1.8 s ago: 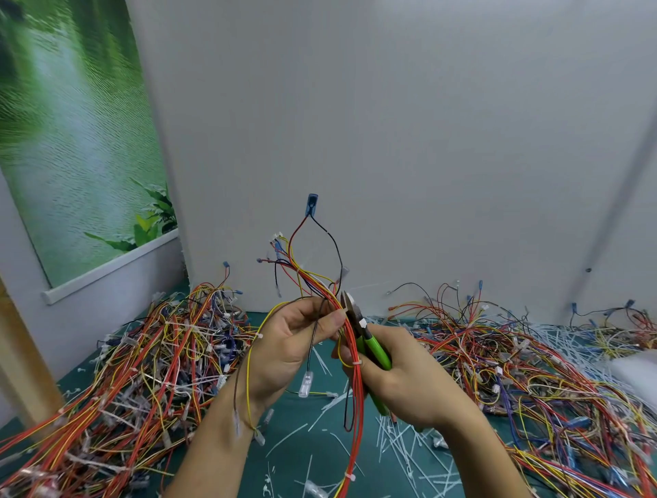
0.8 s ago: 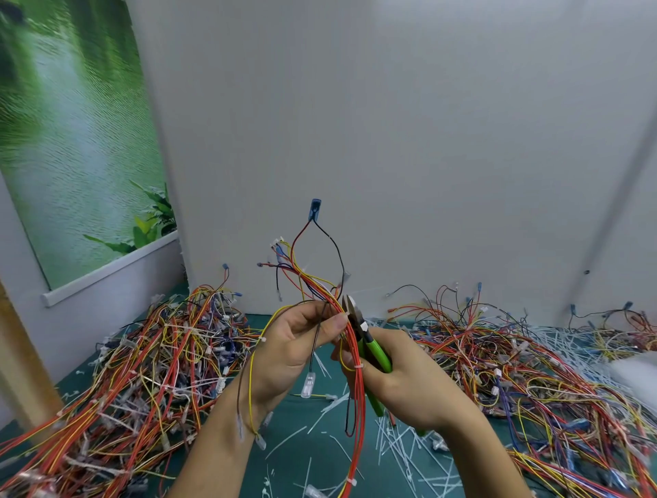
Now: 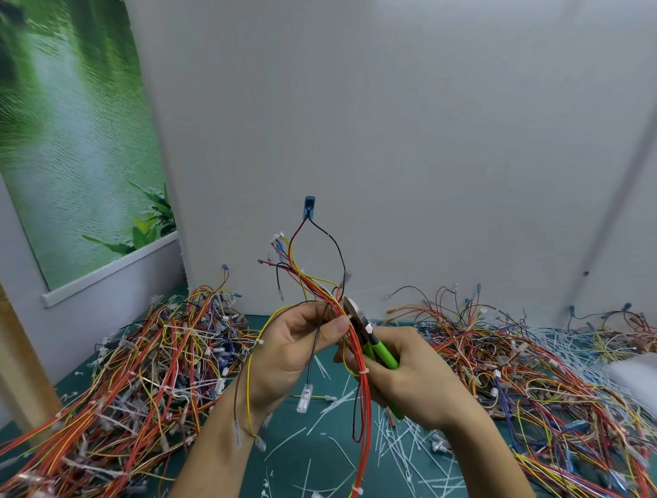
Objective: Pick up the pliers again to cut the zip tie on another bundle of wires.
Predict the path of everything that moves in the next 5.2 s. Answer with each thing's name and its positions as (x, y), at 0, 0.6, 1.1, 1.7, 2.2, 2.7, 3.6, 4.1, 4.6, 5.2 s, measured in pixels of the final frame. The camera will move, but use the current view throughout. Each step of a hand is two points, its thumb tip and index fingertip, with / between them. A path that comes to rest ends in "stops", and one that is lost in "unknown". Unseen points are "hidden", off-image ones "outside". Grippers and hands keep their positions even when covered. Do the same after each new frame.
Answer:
right hand: (346, 354)/(350, 368) (348, 354)/(356, 369) (346, 353)/(349, 369) (342, 359)/(347, 375) (341, 358)/(342, 374) (340, 358)/(339, 372) (342, 358)/(339, 374) (344, 359)/(345, 372) (344, 358)/(345, 376) (340, 354)/(337, 372)

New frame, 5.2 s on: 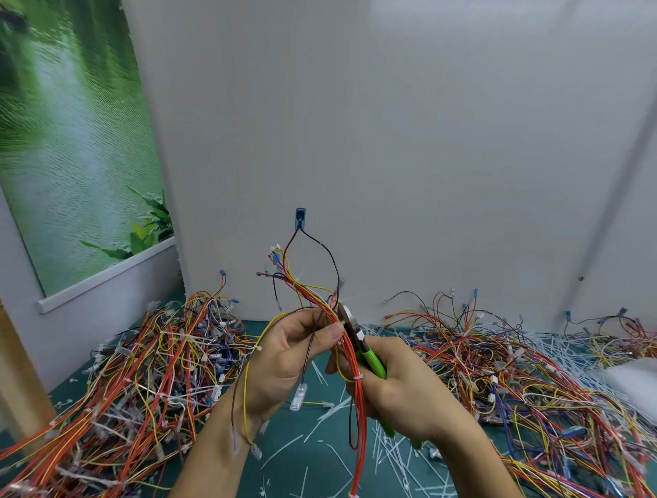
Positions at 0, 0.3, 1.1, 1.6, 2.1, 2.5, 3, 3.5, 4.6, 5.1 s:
green-handled cutting pliers: (369, 356) (369, 358) (369, 357) (366, 358) (369, 359) (370, 358) (369, 358) (372, 360) (377, 366) (388, 338)
right hand: (337, 360)/(334, 379) (338, 362)/(333, 377) (336, 361)/(341, 377) (336, 360)/(339, 375) (339, 366)/(332, 381) (333, 363)/(336, 383) (336, 364)/(333, 381) (336, 371)/(333, 385) (340, 376)/(336, 387) (351, 336)/(358, 362)

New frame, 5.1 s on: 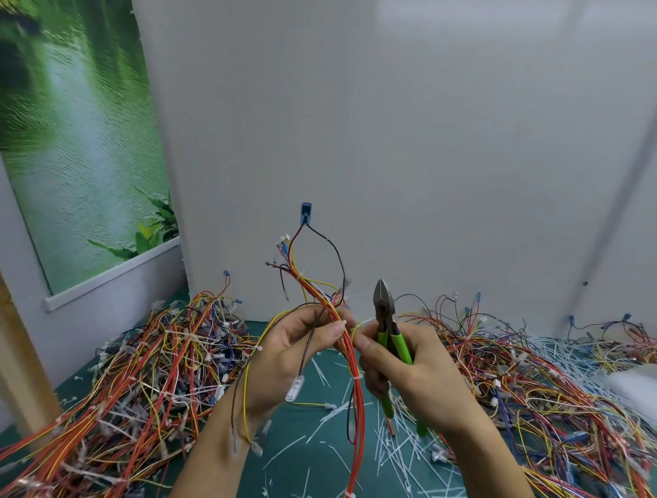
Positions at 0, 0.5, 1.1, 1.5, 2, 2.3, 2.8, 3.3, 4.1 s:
green-handled cutting pliers: (393, 340) (420, 323) (403, 332) (415, 329) (406, 329) (411, 327) (419, 321) (429, 320) (430, 322)
multicolored wire bundle with connectors: (341, 327) (327, 331) (353, 332) (360, 335) (351, 353) (349, 352) (349, 355) (352, 352) (343, 362)
left hand: (337, 326)/(350, 316) (330, 334)/(350, 334) (357, 327)/(353, 363) (340, 333)/(361, 314) (359, 335)/(368, 331) (359, 335)/(374, 331) (359, 340)/(373, 330) (358, 337)/(368, 315) (350, 345)/(359, 310)
right hand: (356, 337)/(362, 363) (385, 312)/(382, 317) (367, 320)/(367, 326) (377, 319)/(373, 309) (363, 332)/(366, 317) (374, 342)/(373, 315) (375, 336)/(385, 307) (378, 324)/(394, 312) (391, 313)/(389, 302)

